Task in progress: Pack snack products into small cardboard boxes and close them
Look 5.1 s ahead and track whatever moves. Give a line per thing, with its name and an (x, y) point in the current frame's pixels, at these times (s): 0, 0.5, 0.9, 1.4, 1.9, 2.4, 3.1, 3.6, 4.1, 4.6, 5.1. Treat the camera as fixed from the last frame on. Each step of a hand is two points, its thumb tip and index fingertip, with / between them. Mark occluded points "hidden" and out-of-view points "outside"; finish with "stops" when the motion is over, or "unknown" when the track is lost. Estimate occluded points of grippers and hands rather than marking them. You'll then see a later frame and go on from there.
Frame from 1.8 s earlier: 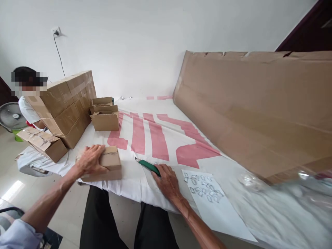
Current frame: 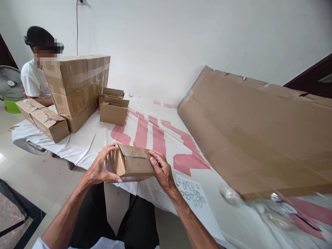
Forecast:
small cardboard box: (132, 163) (134, 163) (134, 162) (128, 164) (128, 165) (127, 165) (125, 165) (126, 164) (120, 157) (119, 157) (121, 161)
green utility knife: hidden hidden hidden hidden (152, 170) (137, 154) (122, 152) (135, 154) (146, 161) (151, 165) (161, 171)
left hand: (124, 185)/(118, 150) (124, 190)/(119, 152) (127, 183)/(115, 152) (112, 179)/(109, 158) (110, 175)/(105, 161) (110, 172)/(108, 155) (111, 173)/(109, 155) (109, 174)/(107, 153) (98, 169)/(98, 140) (96, 169)/(96, 141) (100, 170)/(98, 141)
right hand: (151, 157)/(147, 152) (153, 157)/(148, 153) (154, 157)/(149, 153) (145, 161)/(142, 153) (147, 168)/(148, 166) (139, 152)/(134, 153) (122, 151)/(121, 156) (137, 151)/(138, 154) (149, 160)/(147, 159) (127, 164)/(127, 161) (126, 179)/(130, 184)

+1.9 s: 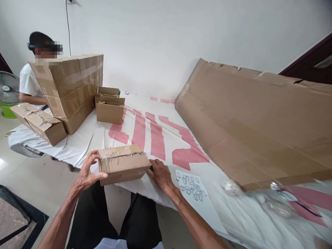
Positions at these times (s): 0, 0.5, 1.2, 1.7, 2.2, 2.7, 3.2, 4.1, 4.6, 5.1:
small cardboard box: (123, 165) (122, 165) (120, 165) (121, 164) (116, 158) (115, 157) (117, 161) (117, 171) (117, 165) (121, 158)
green utility knife: (151, 167) (133, 153) (118, 153) (132, 154) (144, 159) (148, 163) (156, 168) stops
red snack packet: hidden hidden hidden hidden (123, 153) (123, 153) (123, 153) (123, 153) (117, 160) (122, 159)
left hand: (107, 176)/(102, 162) (108, 173)/(105, 155) (108, 174)/(106, 155) (107, 175)/(104, 154) (96, 170)/(95, 142) (93, 170)/(92, 142) (97, 171)/(95, 143) (98, 186)/(101, 165) (100, 174)/(104, 173) (98, 169)/(99, 168)
right hand: (146, 166)/(147, 164) (135, 151)/(131, 152) (119, 151)/(118, 155) (133, 150)/(135, 153) (147, 158)/(145, 157) (124, 164)/(124, 161) (123, 178)/(128, 183) (122, 164)/(124, 165) (124, 157)/(122, 159) (124, 155)/(122, 157)

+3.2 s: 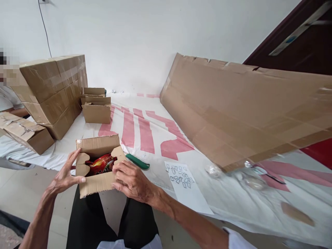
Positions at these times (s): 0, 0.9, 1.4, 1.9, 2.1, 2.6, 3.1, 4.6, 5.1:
small cardboard box: (100, 167) (103, 176) (103, 169) (105, 162) (112, 160) (112, 160) (112, 160) (113, 152) (112, 160)
red snack packet: (101, 165) (101, 165) (97, 166) (97, 167) (103, 160) (105, 142) (104, 117) (150, 115) (128, 124)
left hand: (85, 178)/(82, 148) (88, 194)/(89, 170) (89, 180)/(94, 178) (86, 176)/(87, 174) (84, 166)/(86, 165) (96, 139)/(96, 130) unknown
right hand: (113, 181)/(118, 185) (111, 166)/(114, 166) (113, 159)/(111, 161) (112, 156)/(110, 159) (119, 147)/(114, 148) (114, 130)/(111, 119) (115, 114)/(115, 121) (145, 121)/(145, 122) (128, 129)/(129, 129)

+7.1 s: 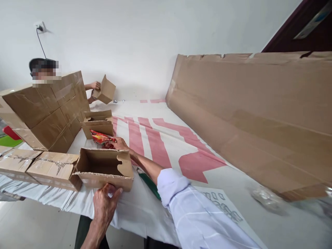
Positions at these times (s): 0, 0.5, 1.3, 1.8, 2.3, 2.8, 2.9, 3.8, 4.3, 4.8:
small cardboard box: (105, 170) (103, 144) (98, 121) (100, 117) stops
small cardboard box: (55, 172) (55, 172) (55, 172) (55, 172) (59, 168) (109, 183) (115, 185) (118, 194) (122, 195) (134, 195)
left hand: (118, 188)/(116, 193) (110, 153)/(106, 157) (105, 129)/(101, 129) (116, 124)/(111, 120) (53, 181)/(69, 151) (110, 197)/(112, 165) (114, 202)/(115, 165) (100, 228)/(89, 196) (101, 229)/(91, 196) (116, 239)/(108, 194)

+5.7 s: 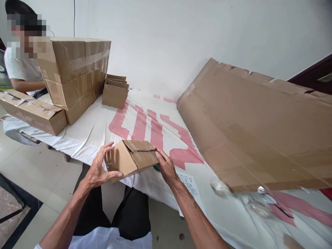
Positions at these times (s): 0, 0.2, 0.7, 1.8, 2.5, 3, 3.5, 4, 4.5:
small cardboard box: (132, 159) (132, 158) (126, 157) (122, 157) (123, 156) (119, 155) (120, 157) stops
green utility knife: (157, 167) (157, 167) hidden (123, 144) (144, 145) (156, 150) (118, 145) (131, 145) (125, 145)
left hand: (124, 176)/(116, 149) (126, 183)/(119, 150) (114, 174)/(110, 152) (109, 161)/(106, 146) (108, 161)/(106, 146) (104, 160)/(104, 143) (105, 162)/(104, 145) stops
right hand: (155, 151)/(150, 147) (154, 151)/(150, 147) (149, 155)/(147, 148) (123, 144)/(121, 147) (144, 144)/(150, 147) (155, 149)/(152, 153) (117, 145)/(118, 146) (130, 145)/(131, 146) (124, 146)/(127, 146)

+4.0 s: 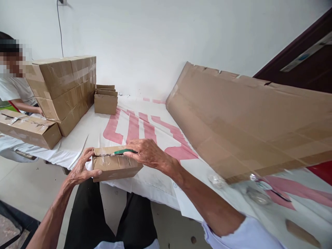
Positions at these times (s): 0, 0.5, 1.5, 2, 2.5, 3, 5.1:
green utility knife: (123, 151) (118, 151) (140, 160) (149, 164) stops
left hand: (103, 171)/(101, 154) (103, 171)/(101, 154) (102, 174)/(100, 147) (105, 173)/(105, 155) (102, 157)/(103, 164) (102, 155)/(102, 162) unknown
right hand: (123, 151)/(125, 152) (118, 152)/(121, 152) (117, 163)/(116, 159) (105, 157)/(102, 159) (106, 157)/(104, 162) (107, 157)/(104, 160) (225, 169)/(223, 166)

